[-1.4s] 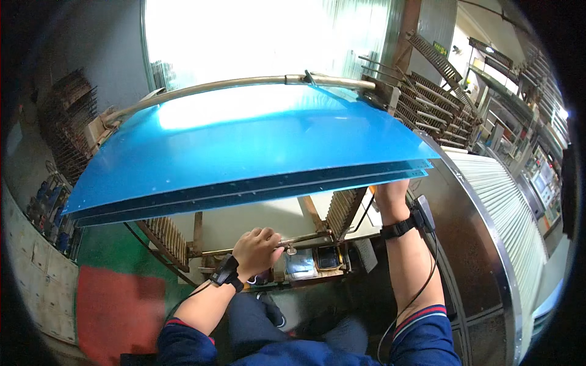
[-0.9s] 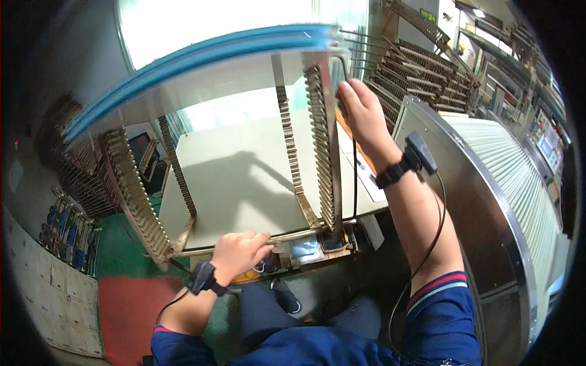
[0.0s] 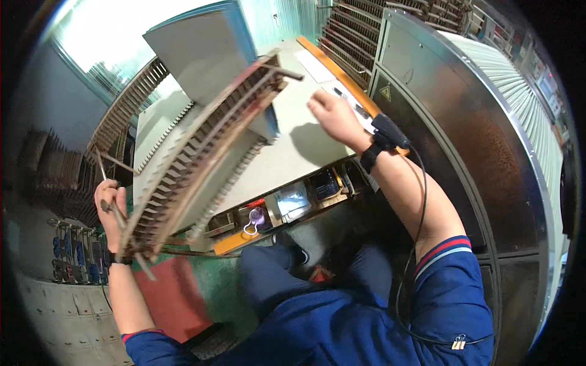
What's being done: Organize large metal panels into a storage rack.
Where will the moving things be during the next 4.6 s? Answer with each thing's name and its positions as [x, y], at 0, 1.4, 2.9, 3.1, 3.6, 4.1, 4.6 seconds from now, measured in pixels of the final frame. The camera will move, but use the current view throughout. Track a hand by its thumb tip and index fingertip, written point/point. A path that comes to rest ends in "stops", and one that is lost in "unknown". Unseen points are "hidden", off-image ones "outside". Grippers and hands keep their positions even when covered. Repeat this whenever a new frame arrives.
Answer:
slotted metal storage rack: [183, 146] [164, 152] [168, 152] [166, 152] [170, 153] stops
stack of blue and grey panels: [215, 69] [222, 93] [222, 83] [221, 80] [234, 78] stops
left hand: [119, 189]/[115, 197] [102, 183]/[98, 174] [104, 182]/[100, 175] [102, 185]/[99, 176] [105, 181]/[106, 176] [102, 184]/[106, 183] [104, 184]/[113, 190]
right hand: [309, 104]/[312, 105] [267, 147]/[270, 145] [273, 141]/[274, 141] [269, 141]/[274, 139] [266, 147]/[270, 145] [268, 137]/[269, 134] [261, 148]/[274, 139]

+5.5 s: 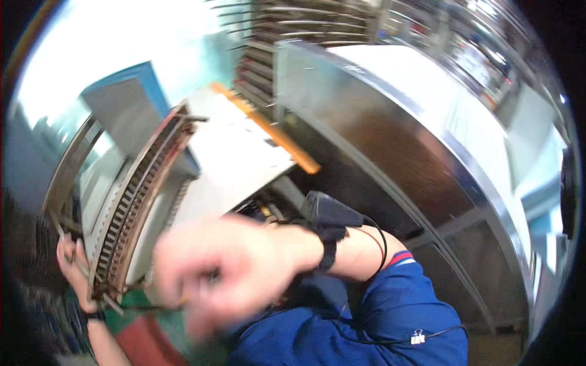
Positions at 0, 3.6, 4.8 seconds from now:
slotted metal storage rack: [124, 201] [156, 228] [156, 228]
stack of grey drilled panels: hidden [71, 135] [90, 113]

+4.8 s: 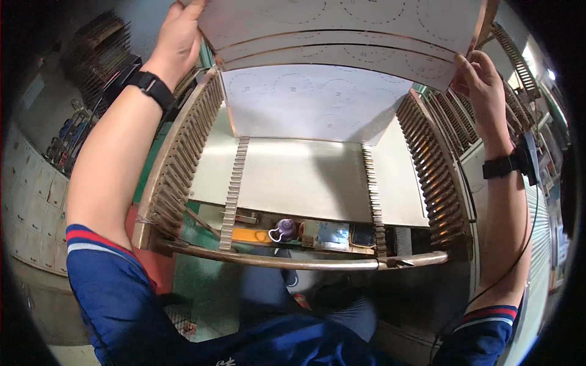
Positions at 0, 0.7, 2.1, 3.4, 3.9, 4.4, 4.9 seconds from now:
stack of grey drilled panels: [339, 27] [319, 34] [320, 29] [323, 41] [323, 46] [312, 50] [337, 62]
left hand: outside [196, 6]/[200, 11] [212, 13]/[205, 17] [215, 7]/[206, 6] [229, 3]/outside [202, 17]/[194, 22] outside
right hand: [458, 58]/[457, 59] [422, 65]/[425, 69] [425, 76]/[429, 80] [426, 75]/[425, 79] [423, 89]/[421, 92] [444, 99]/[439, 90] outside

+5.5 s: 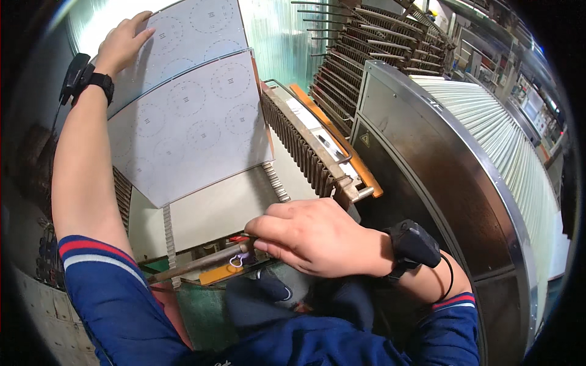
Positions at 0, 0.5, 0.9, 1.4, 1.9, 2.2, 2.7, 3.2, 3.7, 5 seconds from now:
slotted metal storage rack: [224, 197] [224, 197] [224, 197] [224, 197] [224, 197] [222, 197] [224, 195] [225, 196] [217, 189] [206, 184]
stack of grey drilled panels: [188, 101] [185, 104] [183, 108] [180, 103] [181, 113] [184, 107] [185, 105] [192, 129] stops
left hand: [149, 29]/[149, 12] [147, 30]/[141, 13] [150, 32]/[145, 16] [125, 34]/[114, 25] [127, 52]/[119, 37] [131, 47]/[123, 27] [136, 49]/[127, 30] [152, 81]/[150, 76] [224, 272]/[222, 223] [219, 191]/[214, 186]
right hand: [263, 248]/[257, 232] [268, 252]/[263, 240] [269, 250]/[262, 236] [267, 249]/[260, 236] [301, 227]/[296, 194] [344, 215]/[359, 191] [342, 207]/[352, 202] [347, 211]/[355, 198] [349, 209]/[354, 188] [463, 141]/[460, 119]

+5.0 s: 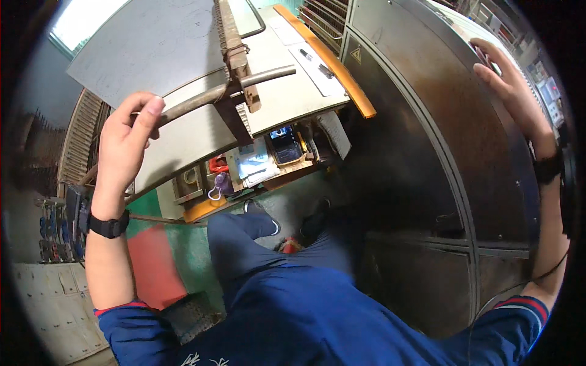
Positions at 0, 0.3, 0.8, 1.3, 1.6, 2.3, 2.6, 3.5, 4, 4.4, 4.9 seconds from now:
left hand: [160, 107]/[160, 104] [148, 105]/[157, 106] [142, 121]/[145, 106] [145, 117]/[149, 124] [153, 114]/[154, 121] [147, 124]/[144, 107] [146, 122]/[146, 105] [131, 103]/[140, 89] [149, 106]/[148, 92] [153, 106]/[152, 97] [154, 110]/[154, 97]

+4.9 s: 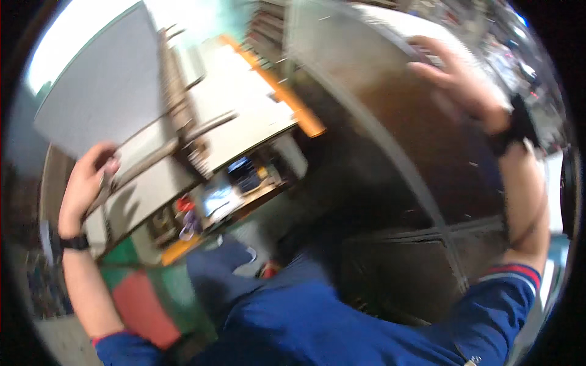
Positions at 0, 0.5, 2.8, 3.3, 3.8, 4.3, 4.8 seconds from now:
slotted metal storage rack: [133, 156] [119, 140] [137, 176] stops
stack of grey drilled panels: hidden hidden hidden outside hidden hidden [62, 76]
left hand: [114, 164]/[112, 151] [108, 157]/[108, 149] [115, 182]/[105, 157] unknown

